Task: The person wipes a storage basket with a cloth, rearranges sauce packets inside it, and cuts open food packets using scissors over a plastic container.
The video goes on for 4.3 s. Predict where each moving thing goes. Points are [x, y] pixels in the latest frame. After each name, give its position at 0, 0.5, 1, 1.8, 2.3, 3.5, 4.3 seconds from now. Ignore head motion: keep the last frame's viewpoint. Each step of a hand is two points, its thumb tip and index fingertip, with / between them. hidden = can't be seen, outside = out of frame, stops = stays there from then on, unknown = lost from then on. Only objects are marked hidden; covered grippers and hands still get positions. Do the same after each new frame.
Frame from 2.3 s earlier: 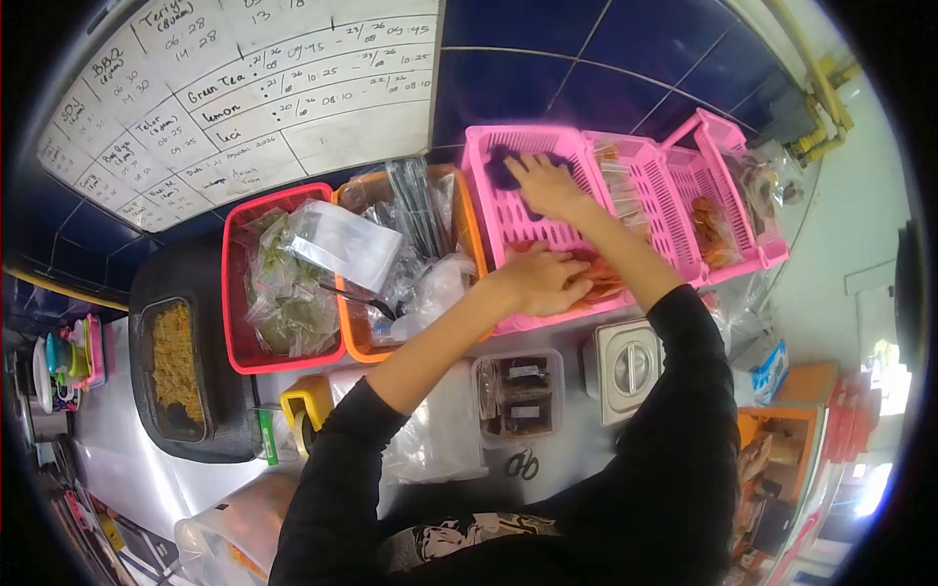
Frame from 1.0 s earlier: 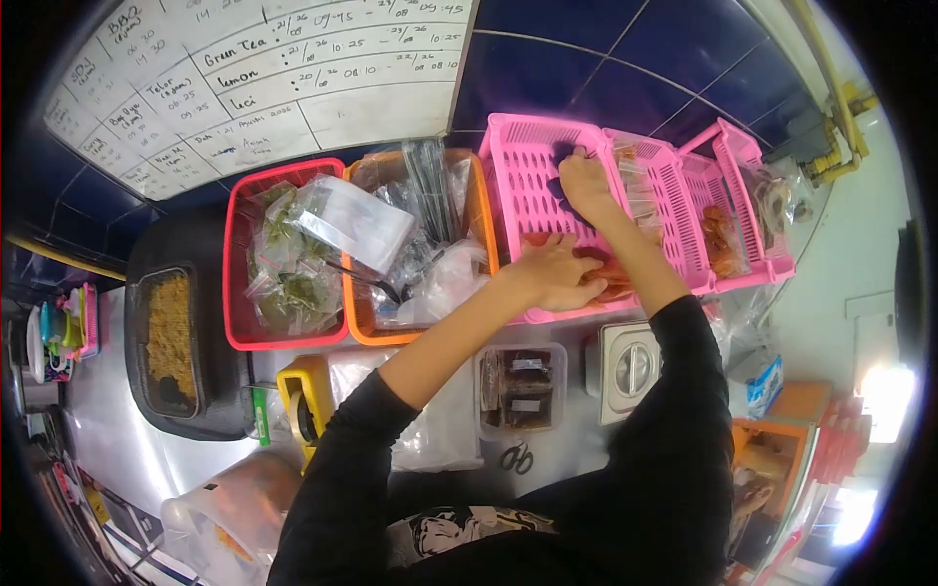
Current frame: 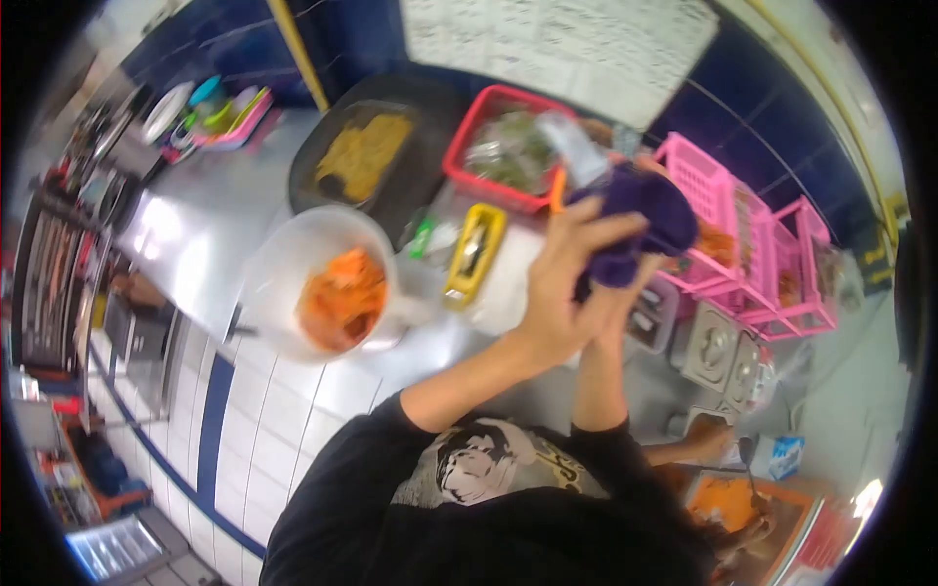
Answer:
purple cloth: [633, 223] [173, 315] [199, 276] [243, 220] stops
black-handled scissors: hidden hidden [603, 371] [576, 375] [521, 332] [336, 144] [363, 203]
orange sauce packet: hidden hidden hidden [348, 294] [309, 226] [289, 200] [268, 239]
left hand: [622, 272]/[623, 221] [166, 300]/[154, 274] [257, 241]/[258, 221] [350, 290]/[348, 289] [296, 221]/[294, 218] [252, 177]/[288, 173] [258, 218]/[260, 201]
right hand: [635, 200]/[639, 171] [542, 339]/[559, 322] [604, 377]/[615, 380] [571, 387]/[588, 386] [519, 357]/[532, 345] [310, 176]/[338, 150] [366, 228]/[394, 201]

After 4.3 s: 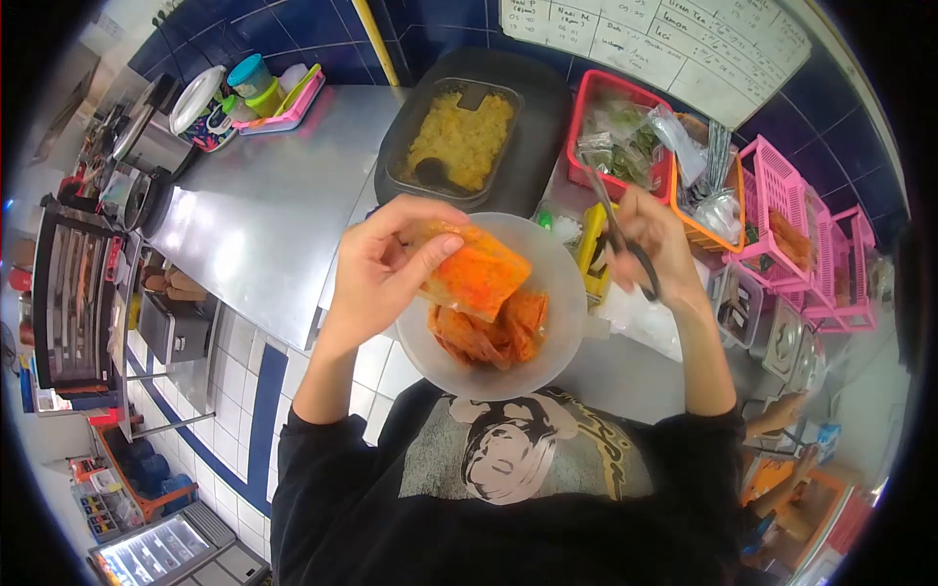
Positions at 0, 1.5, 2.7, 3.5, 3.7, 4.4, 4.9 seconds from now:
black-handled scissors: [619, 237] [568, 292] [556, 287] [552, 303] [549, 302] [531, 292] [522, 309]
orange sauce packet: [472, 270] [469, 264] [481, 286] [490, 304] [489, 303] [493, 294] [481, 306]
left hand: [451, 240]/[450, 214] [463, 248]/[469, 197] [479, 275]/[500, 226] [494, 301]/[525, 244] [500, 302]/[528, 244] [470, 259]/[471, 251] [457, 277]/[457, 271]
right hand: [600, 260]/[616, 225] [606, 335]/[580, 288] [562, 348]/[572, 288] [542, 350]/[558, 250] [538, 343]/[554, 250] [547, 352]/[544, 245] [541, 359]/[528, 257]

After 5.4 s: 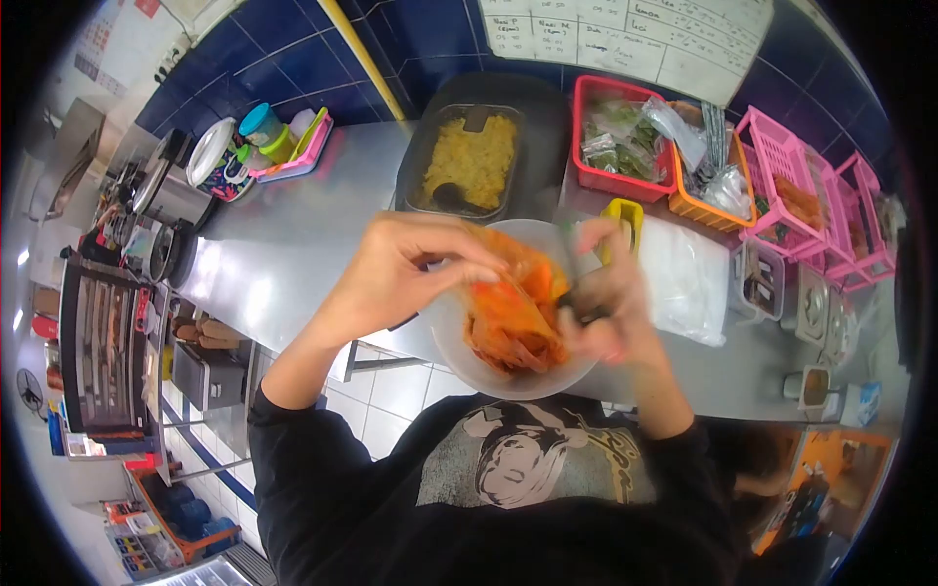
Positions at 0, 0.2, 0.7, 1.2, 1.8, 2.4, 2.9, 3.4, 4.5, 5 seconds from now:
black-handled scissors: [573, 286] [687, 286] [664, 331] [650, 355] stops
orange sauce packet: [506, 297] [478, 229] [623, 88] [743, 132] [768, 130] [762, 135] [759, 140] [756, 142] [765, 124] [765, 124]
left hand: [482, 277]/[490, 270] [459, 203]/[463, 186] [644, 30]/[639, 24] [773, 88]/[760, 51] [559, 100]/[516, 77] [462, 147]/[422, 145] [446, 165]/[413, 161] [443, 162]/[417, 156] [431, 282]/[418, 257] [386, 251]/[383, 249]
right hand: [574, 333]/[590, 251] [664, 294]/[691, 295] [651, 360]/[657, 356] [777, 99]/[778, 97] [784, 120]/[784, 120] [772, 131]/[776, 132] [773, 137]/[777, 139] [769, 140]/[768, 144] [770, 108]/[777, 98] [416, 189]/[378, 145]

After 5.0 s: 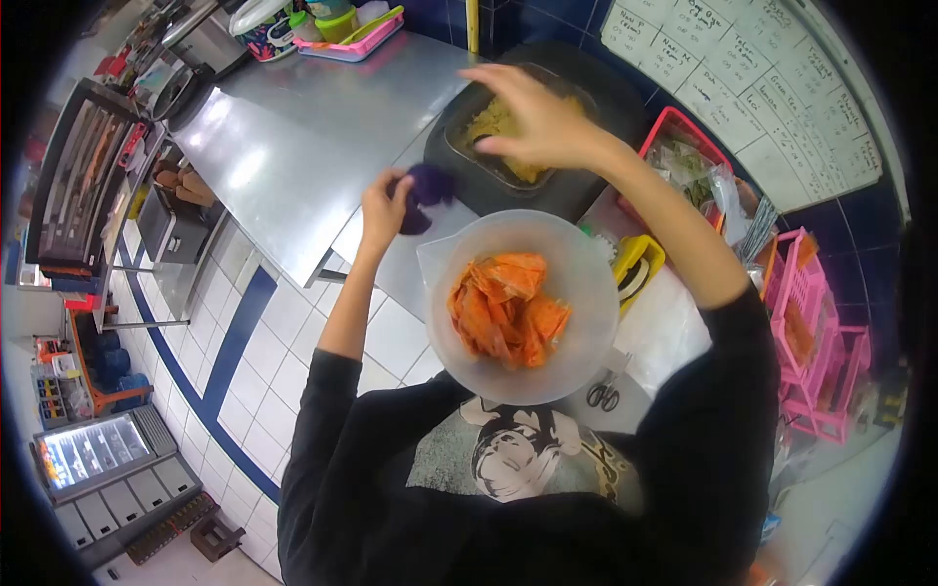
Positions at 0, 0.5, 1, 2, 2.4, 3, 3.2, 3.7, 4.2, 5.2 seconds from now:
purple cloth: [425, 195] [435, 182] [466, 217] hidden hidden hidden hidden hidden hidden hidden
black-handled scissors: [604, 390] [604, 390] [604, 390] [611, 383] [683, 369] [705, 223] [658, 194] [745, 171] [746, 129] [709, 334]
orange sauce packet pair: hidden hidden [536, 284] [554, 268] [561, 244] [595, 309] [570, 310] [644, 201] [631, 212] [649, 286]
left hand: [410, 180]/[408, 176] [434, 166]/[421, 161] [549, 340]/[566, 336] [544, 248]/[559, 254] [536, 209]/[560, 200] [578, 243]/[596, 239] [564, 230]/[588, 230] [509, 136]/[581, 87] [594, 213]/[601, 151] [634, 301]/[677, 229]
right hand: [485, 141]/[469, 76] [470, 190]/[470, 150] [634, 399]/[639, 395] [604, 397]/[616, 386] [668, 383]/[681, 365] [689, 267]/[707, 229] [663, 272]/[666, 220] [771, 198]/[772, 110] [751, 143]/[750, 104] [753, 402]/[709, 339]

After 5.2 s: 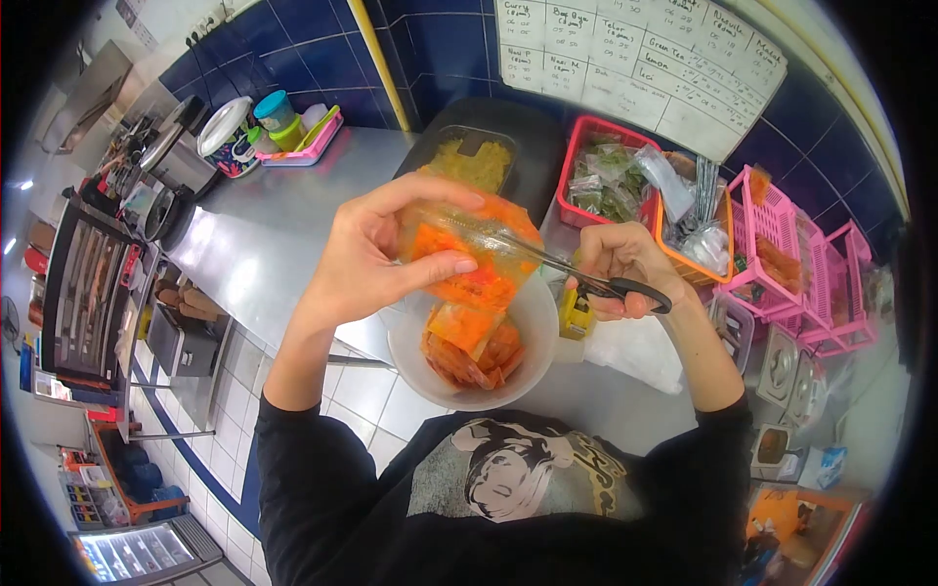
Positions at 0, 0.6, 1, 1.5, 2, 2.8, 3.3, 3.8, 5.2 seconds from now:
black-handled scissors: [586, 275] [590, 277] [587, 273] [577, 272] [583, 278] [616, 279] [643, 293] [674, 302] [738, 298]
orange sauce packet pair: [472, 249] [473, 250] [474, 251] [475, 251] [491, 260] [543, 265] [585, 283] [619, 287] [695, 305]
right hand: [640, 309]/[594, 281] [651, 311]/[595, 281] [656, 306]/[595, 280] [631, 317]/[593, 279] [614, 323]/[593, 284] [628, 318]/[635, 241] [647, 323]/[648, 233] [693, 344]/[674, 243] [771, 337]/[734, 268]

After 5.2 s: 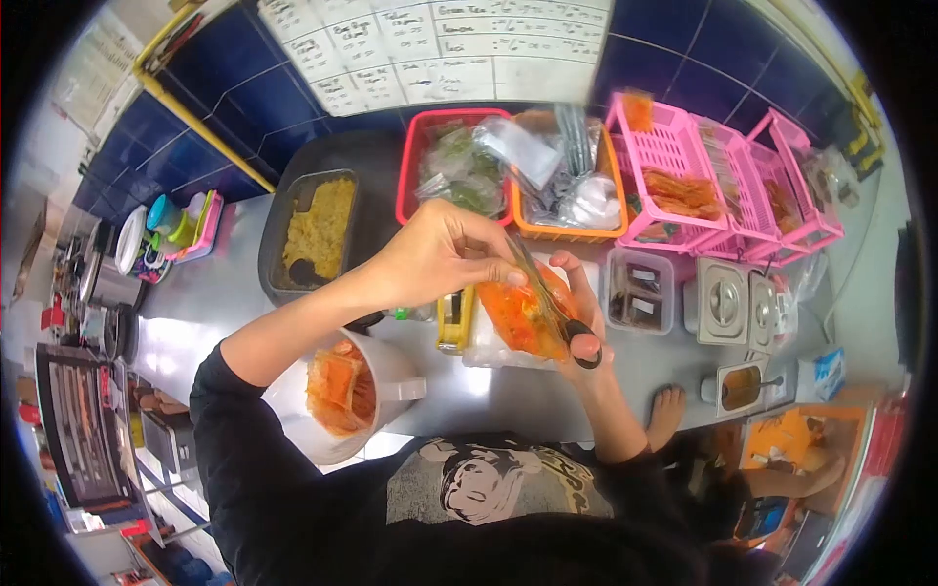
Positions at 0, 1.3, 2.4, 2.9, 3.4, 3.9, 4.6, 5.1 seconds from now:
black-handled scissors: [550, 305] [714, 319] [698, 309] [582, 315] [522, 331] [538, 340] [523, 318] [412, 407]
orange sauce packet pair: [525, 311] [644, 121] [650, 119] [607, 123] stops
orange sauce packet pair: [333, 379] [333, 379] [333, 379] [333, 379] [337, 392] [330, 388] [302, 377] [269, 352]
left hand: [518, 279]/[519, 276] [657, 111]/[659, 105] [649, 123]/[672, 109] [256, 334]/[271, 325] [335, 382]/[359, 381] [334, 375]/[342, 375] [274, 365]/[283, 362] [222, 342]/[227, 340]
right hand: [600, 353]/[555, 256] [736, 337]/[722, 311] [713, 322]/[704, 296] [590, 335]/[597, 275] [525, 364]/[540, 300] [544, 354]/[558, 309] [526, 334]/[541, 290] [403, 435]/[413, 375]

